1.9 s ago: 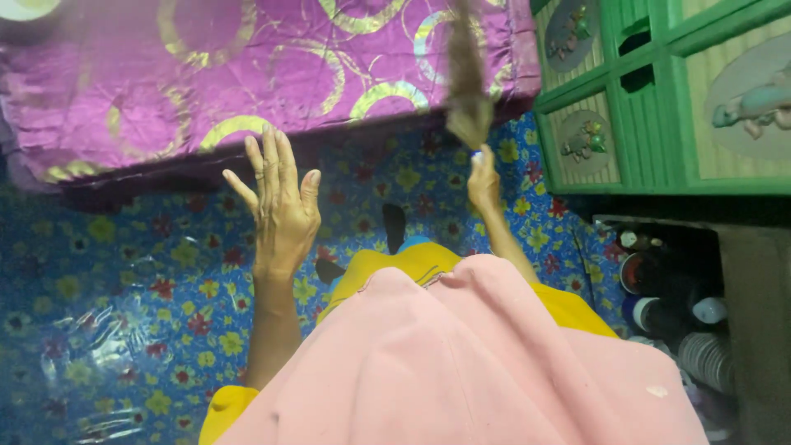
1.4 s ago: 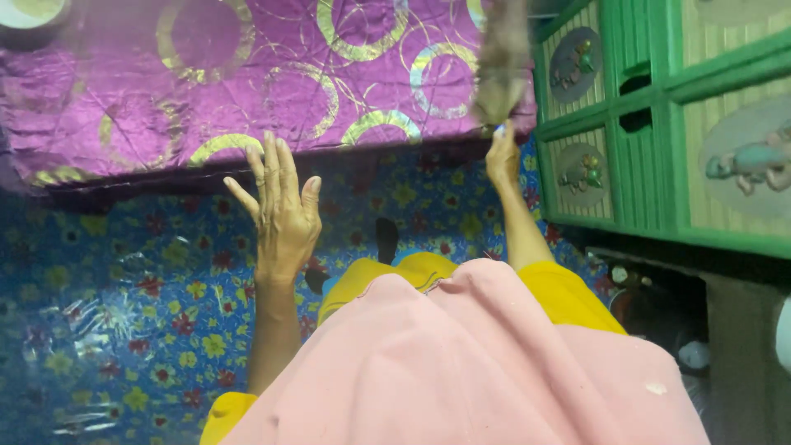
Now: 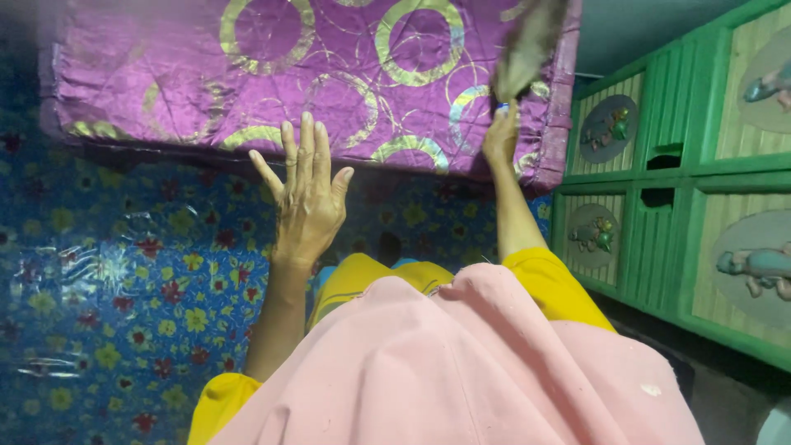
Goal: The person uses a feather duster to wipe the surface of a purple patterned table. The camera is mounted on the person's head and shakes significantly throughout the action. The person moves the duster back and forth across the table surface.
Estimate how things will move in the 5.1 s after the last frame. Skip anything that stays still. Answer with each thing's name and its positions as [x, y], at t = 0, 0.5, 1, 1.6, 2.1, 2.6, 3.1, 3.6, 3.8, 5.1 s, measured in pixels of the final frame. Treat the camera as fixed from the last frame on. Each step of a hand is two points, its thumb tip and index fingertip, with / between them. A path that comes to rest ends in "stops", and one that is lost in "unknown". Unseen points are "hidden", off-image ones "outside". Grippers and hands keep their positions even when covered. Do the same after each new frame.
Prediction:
brown feather duster: [525, 52] [427, 39] [387, 28] [301, 48] [162, 119] [377, 46] [521, 50] [555, 114] [514, 134] [409, 116]
left hand: [353, 168]/[322, 125] [282, 164]/[246, 123] [234, 160]/[197, 119] [189, 168]/[145, 131] [164, 177]/[114, 147] [211, 172]/[168, 139] [290, 170]/[260, 132] [350, 176]/[325, 135] [371, 178]/[347, 137] [335, 194]/[303, 161]
right hand: [498, 114]/[510, 99] [435, 110]/[440, 91] [385, 105]/[389, 83] [325, 132]/[327, 111] [251, 157]/[233, 139] [398, 121]/[399, 100] [491, 106]/[503, 90] [526, 178]/[537, 164] [515, 212]/[525, 196] [446, 196]/[443, 173]

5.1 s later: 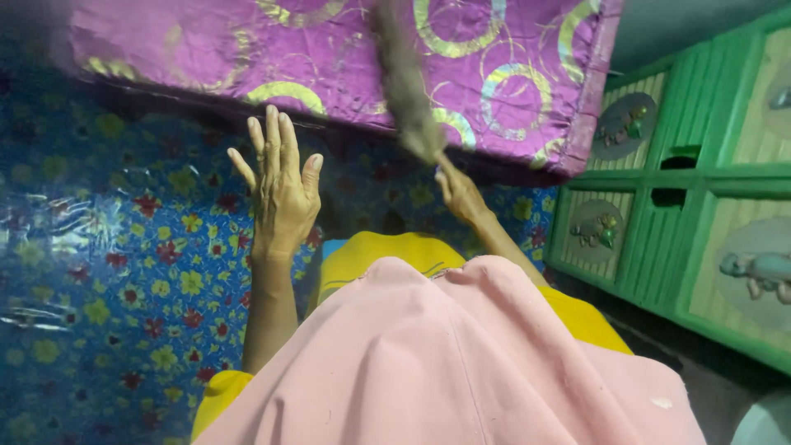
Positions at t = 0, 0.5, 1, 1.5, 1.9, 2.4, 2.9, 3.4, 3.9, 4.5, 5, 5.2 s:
brown feather duster: [405, 87] [293, 122] [229, 110] [161, 39] [183, 64] outside [522, 23] [604, 82] [586, 49] [564, 92] [508, 126] [586, 129]
left hand: [319, 156]/[285, 116] [257, 147]/[215, 110] [194, 150]/[145, 116] [130, 171]/[72, 144] [135, 158]/[80, 129] [182, 139]/[137, 102] [256, 134]/[219, 94] [333, 147]/[308, 104] [346, 162]/[321, 120] [365, 161]/[340, 121] [373, 164]/[348, 125] [363, 164]/[334, 126]
right hand: [438, 175]/[437, 151] [378, 166]/[367, 145] [325, 150]/[312, 129] [246, 111]/[227, 83] [281, 127]/[274, 104] [385, 62]/[384, 40] [497, 91]/[508, 77] [560, 128]/[576, 117] [564, 90]/[573, 79] [551, 159]/[561, 144] [517, 205]/[527, 188] [533, 196]/[547, 184]

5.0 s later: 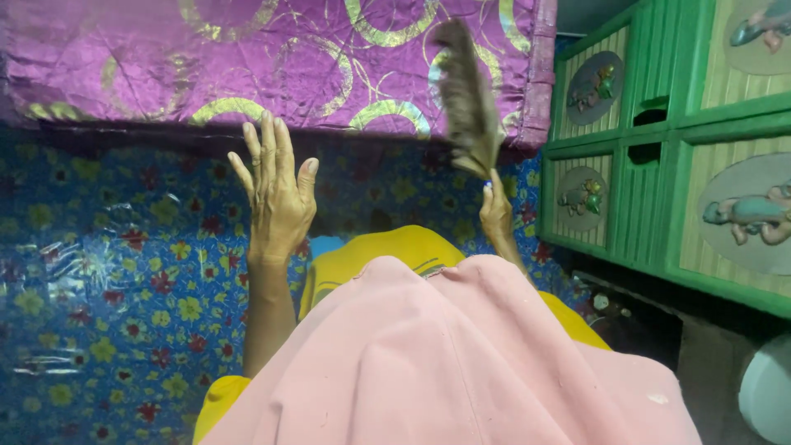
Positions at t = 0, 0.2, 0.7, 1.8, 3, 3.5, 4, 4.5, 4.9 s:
brown feather duster: [468, 105] [548, 98] [383, 64] [143, 115] outside [434, 11] [452, 52] [493, 107] [390, 120]
left hand: [314, 162]/[280, 124] [303, 163]/[266, 126] [266, 173]/[226, 139] [116, 186]/[58, 159] [118, 185]/[65, 157] [188, 160]/[145, 125] [253, 167]/[218, 131] [267, 175]/[233, 138] [258, 189]/[226, 151]
right hand: [489, 185]/[496, 167] [504, 174]/[517, 159] [415, 155]/[412, 131] [251, 144]/[228, 123] [360, 49]/[359, 25] [460, 79]/[466, 61] [481, 121]/[487, 104] [481, 186]/[492, 171] [415, 202]/[416, 179]

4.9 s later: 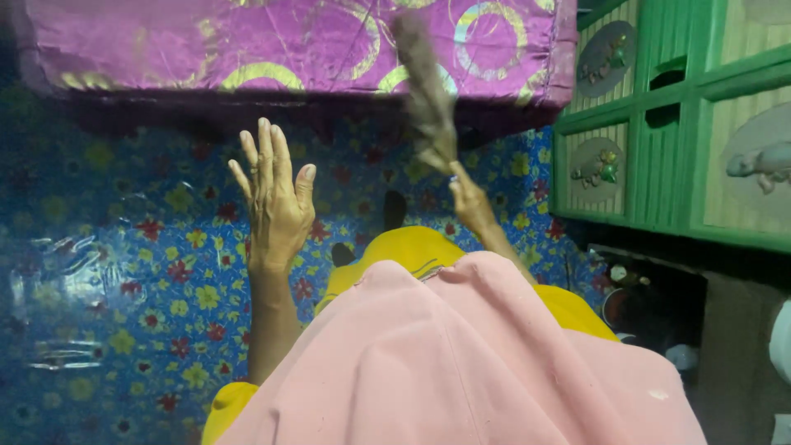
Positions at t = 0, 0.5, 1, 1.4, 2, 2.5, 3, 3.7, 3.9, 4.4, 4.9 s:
brown feather duster: [426, 96] [387, 78] [327, 70] [293, 63] outside [159, 32] outside [361, 1] outside [525, 25] [547, 58]
left hand: [311, 168]/[278, 128] [269, 188]/[232, 154] [231, 193]/[189, 162] [222, 181]/[176, 152] [214, 137]/[163, 114] [204, 132]/[151, 118] [208, 122]/[154, 104] [249, 105]/[202, 76] [264, 110]/[219, 78] [308, 132]/[272, 99] [367, 133]/[336, 96]
right hand: [454, 182]/[454, 158] [430, 157]/[428, 135] [395, 130]/[389, 109] [371, 118]/[362, 95] [336, 71]/[323, 49] [253, 70]/[229, 48] outside [437, 62]/[430, 37] [461, 62]/[466, 38] [496, 114]/[506, 95] [538, 143]/[548, 126]

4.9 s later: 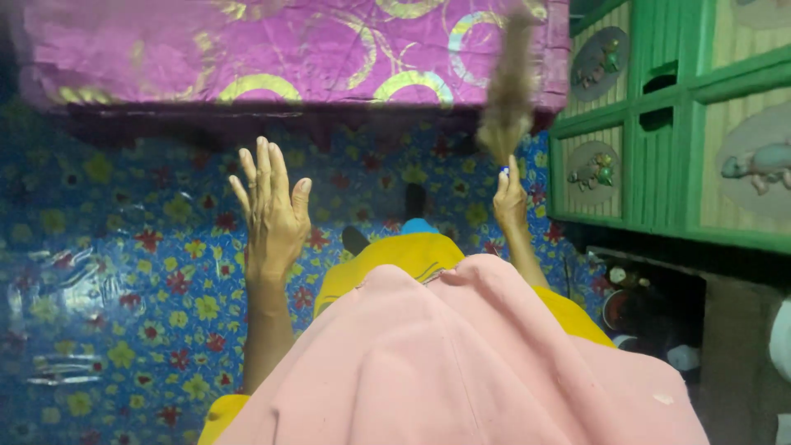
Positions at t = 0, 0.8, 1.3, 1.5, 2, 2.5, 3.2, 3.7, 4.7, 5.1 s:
brown feather duster: [508, 89] [568, 16] outside outside outside [385, 9] [261, 66] [200, 88] [226, 62] [347, 4]
left hand: [308, 182]/[275, 146] [416, 127]/[385, 85] [408, 124]/[376, 85] [397, 126]/[364, 87] [343, 132]/[306, 97] [287, 145]/[246, 114] [215, 155]/[172, 126] [179, 169]/[131, 146] [208, 168]/[163, 146] [272, 141]/[236, 111]
right hand: [504, 173]/[514, 155] [551, 98]/[562, 77] [539, 65]/[542, 40] [544, 52]/[554, 28] [498, 65]/[507, 42] [430, 88]/[424, 64] [351, 109]/[336, 88] [305, 124]/[286, 98] [325, 108]/[310, 86] [421, 65]/[413, 42]

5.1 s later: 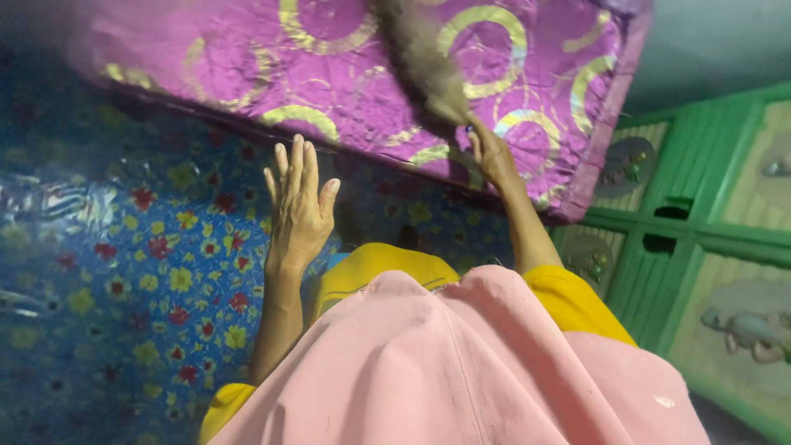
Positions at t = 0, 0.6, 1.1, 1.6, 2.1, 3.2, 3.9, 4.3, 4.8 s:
brown feather duster: [424, 64] [548, 113] [540, 161] [524, 180] [436, 217] [391, 85] [256, 115] [199, 113] [484, 13]
left hand: [335, 182]/[309, 146] [399, 192]/[379, 152] [463, 206]/[448, 165] [476, 213]/[462, 171] [450, 212]/[432, 173] [288, 187]/[251, 152] [231, 195]/[188, 167] [224, 192]/[181, 165] [256, 184]/[218, 152]
right hand: [474, 135]/[473, 113] [541, 186]/[549, 171] [540, 239]/[549, 223] [540, 258]/[544, 241] [491, 257]/[485, 239] [428, 168]/[425, 145] [345, 153]/[335, 134] [301, 150]/[280, 130] [471, 86]/[474, 62]

